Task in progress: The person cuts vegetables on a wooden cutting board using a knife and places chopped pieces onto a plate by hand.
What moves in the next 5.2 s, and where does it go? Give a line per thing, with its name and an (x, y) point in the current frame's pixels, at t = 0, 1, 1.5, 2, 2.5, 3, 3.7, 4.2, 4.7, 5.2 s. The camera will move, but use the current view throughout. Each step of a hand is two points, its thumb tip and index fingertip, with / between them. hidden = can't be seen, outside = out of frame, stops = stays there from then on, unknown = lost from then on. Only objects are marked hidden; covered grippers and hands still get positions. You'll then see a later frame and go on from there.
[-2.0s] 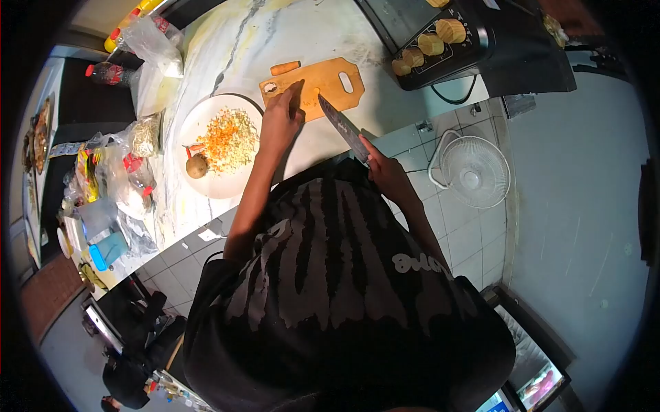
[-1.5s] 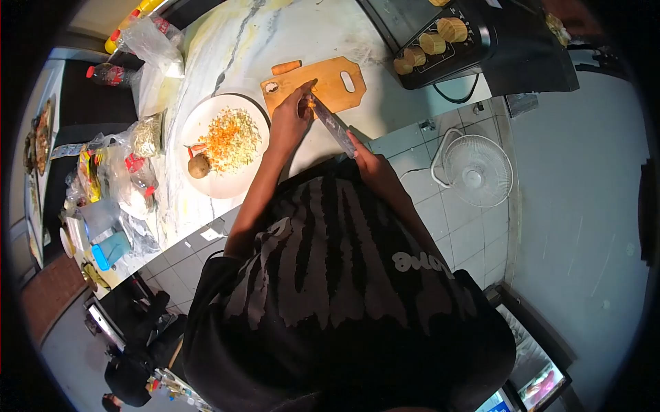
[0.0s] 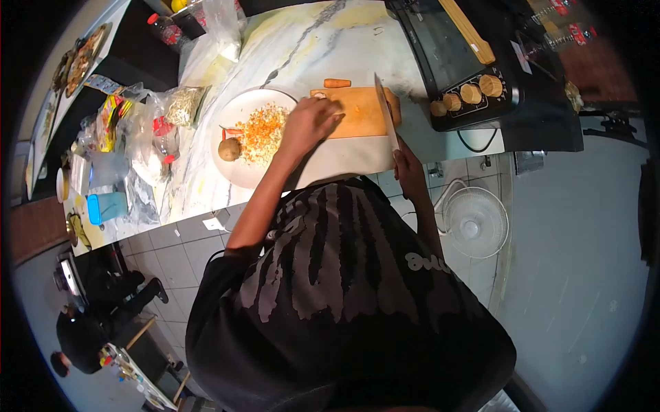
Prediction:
kitchen knife: (388, 115) (363, 131) (362, 128) stops
thin carrot strips: (338, 113) (348, 116) stops
left hand: (334, 113)/(334, 102) (353, 116)/(350, 111) (355, 118)/(351, 110) (353, 117)/(351, 113) (353, 116)/(353, 112) (351, 116)/(352, 111) (350, 115)/(349, 111) stops
right hand: (394, 149)/(393, 132) (374, 169)/(372, 150) (369, 174)/(372, 147) (374, 170)/(373, 146) (373, 170)/(375, 143) (374, 171)/(373, 144) (371, 169)/(372, 142) stops

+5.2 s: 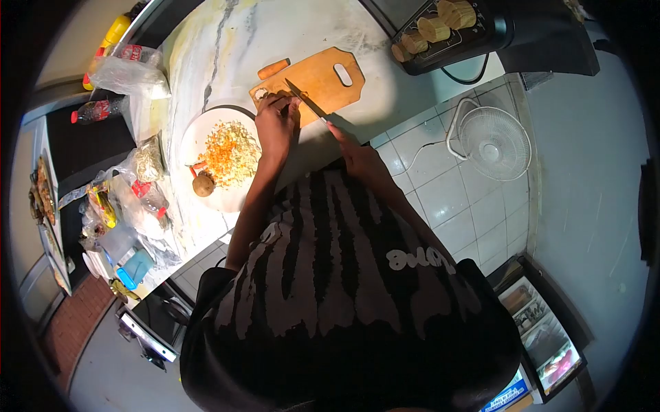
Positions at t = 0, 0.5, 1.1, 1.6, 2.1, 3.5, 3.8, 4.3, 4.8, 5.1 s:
kitchen knife: (313, 107) (314, 107) (324, 102) (324, 108) (318, 107) (324, 115) (339, 113) (332, 109) (315, 117) (267, 137)
thin carrot strips: (297, 97) (296, 97) (299, 94) (301, 99) (303, 100) (304, 97) (304, 97) (305, 97) (295, 102) (240, 132)
left hand: (299, 96)/(292, 94) (299, 97)/(292, 95) (297, 99)/(293, 91) (302, 101)/(298, 92) (301, 98)/(297, 94) (302, 107)/(302, 94) (273, 99)/(268, 86) (303, 101)/(297, 75) (289, 103)/(293, 92) (245, 133)/(238, 118)
right hand: (342, 148)/(331, 121) (342, 149)/(331, 124) (352, 133)/(344, 111) (352, 137)/(344, 112) (349, 147)/(337, 121) (355, 147)/(342, 126) (364, 143)/(357, 124) (356, 134)/(348, 113) (338, 138)/(329, 117) (296, 143)/(275, 126)

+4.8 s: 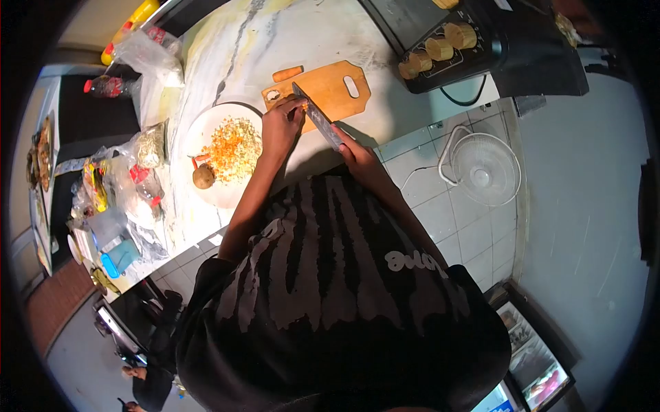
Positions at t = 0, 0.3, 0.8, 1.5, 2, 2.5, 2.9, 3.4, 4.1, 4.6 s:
kitchen knife: (322, 123) (276, 135) (263, 150) (348, 89) (336, 105) (323, 117) (316, 111) (317, 111) stops
carrot chunk: (288, 73) (288, 73) (288, 73) (288, 73) (295, 102) (294, 106) (288, 106) (290, 105) (291, 104) (284, 104)
thin carrot strips: (305, 106) (251, 126) hidden hidden hidden hidden hidden hidden hidden hidden
left hand: (299, 107)/(304, 97) (254, 129)/(250, 114) (259, 159)/(221, 145) (291, 76)/(289, 67) (299, 103)/(295, 93) (304, 104)/(300, 96) (303, 106)/(300, 99) (304, 107)/(302, 99) (303, 107)/(302, 96) (294, 103)/(287, 95)
right hand: (341, 144)/(335, 124) (303, 144)/(285, 125) (287, 154)/(271, 143) (354, 113)/(351, 111) (354, 137)/(347, 113) (355, 147)/(342, 127) (350, 147)/(337, 125) (352, 147)/(338, 127) (352, 139)/(339, 126) (353, 140)/(344, 120)

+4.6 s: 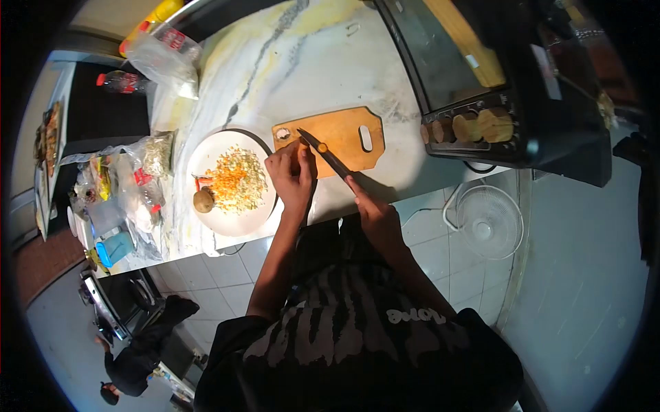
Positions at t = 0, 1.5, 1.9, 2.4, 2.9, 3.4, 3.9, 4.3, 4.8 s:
kitchen knife: (330, 159) (357, 159) (354, 155) (351, 154) (345, 152) (357, 152) (375, 142) (355, 150) (350, 157)
carrot chunk: (293, 147) (293, 164) stops
carrot slice: (322, 147) (338, 144) (337, 145) (334, 146) (332, 146) (340, 146) (337, 146) stops
left hand: (303, 149)/(298, 139) (338, 148)/(332, 137) (335, 148)/(333, 141) (334, 149)/(334, 139) (336, 147)/(333, 142) (336, 150)/(338, 136) (336, 150)/(333, 140) stops
right hand: (356, 199)/(351, 177) (378, 191)/(372, 168) (374, 192)/(367, 171) (372, 195)/(365, 171) (366, 187)/(361, 163) (378, 193)/(375, 167) (390, 184)/(387, 165) (379, 189)/(373, 164) (367, 196)/(361, 172)

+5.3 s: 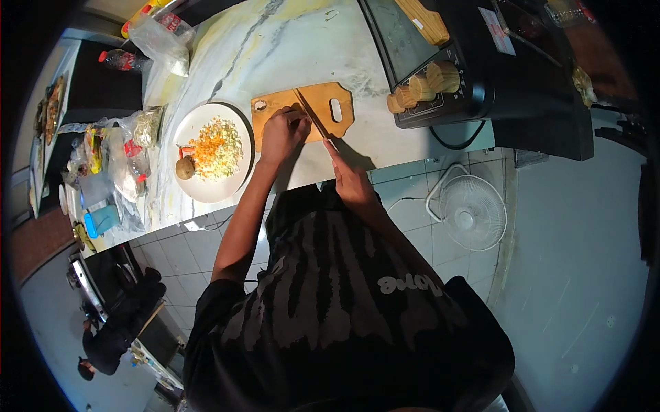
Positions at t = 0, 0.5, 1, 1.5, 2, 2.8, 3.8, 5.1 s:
kitchen knife: (315, 122) (315, 116) (312, 118) (314, 112) (310, 115) (306, 109) stops
right hand: (334, 165)/(329, 136) (333, 158)/(329, 129) (330, 158)/(327, 131) (332, 154)/(329, 128) (331, 154)/(325, 132) (329, 153)/(323, 123) stops

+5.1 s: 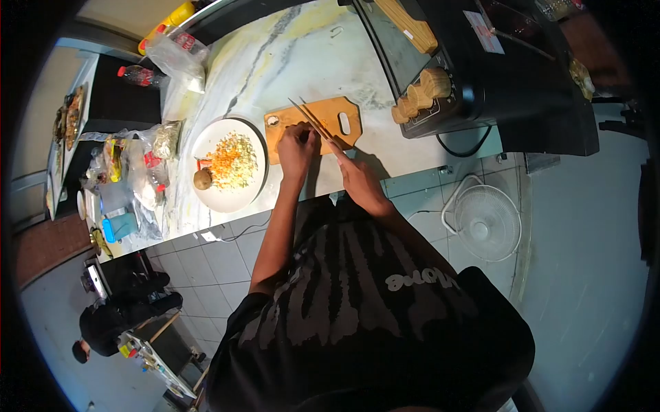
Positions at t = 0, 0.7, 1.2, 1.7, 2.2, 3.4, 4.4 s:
kitchen knife: (315, 125) (332, 144) (334, 142) (355, 128) (343, 142) (200, 204) (278, 142)
left hand: (312, 130)/(309, 126) (318, 135)/(317, 126) (320, 134)/(318, 122) (315, 133)/(304, 113) (320, 131)/(319, 116) (237, 182)/(212, 161) (254, 180)/(226, 147)
right hand: (341, 165)/(333, 136) (350, 169)/(339, 149) (350, 168)/(340, 148) (370, 151)/(369, 144) (363, 172)/(354, 153) (265, 198)/(259, 174) (313, 156)/(316, 137)

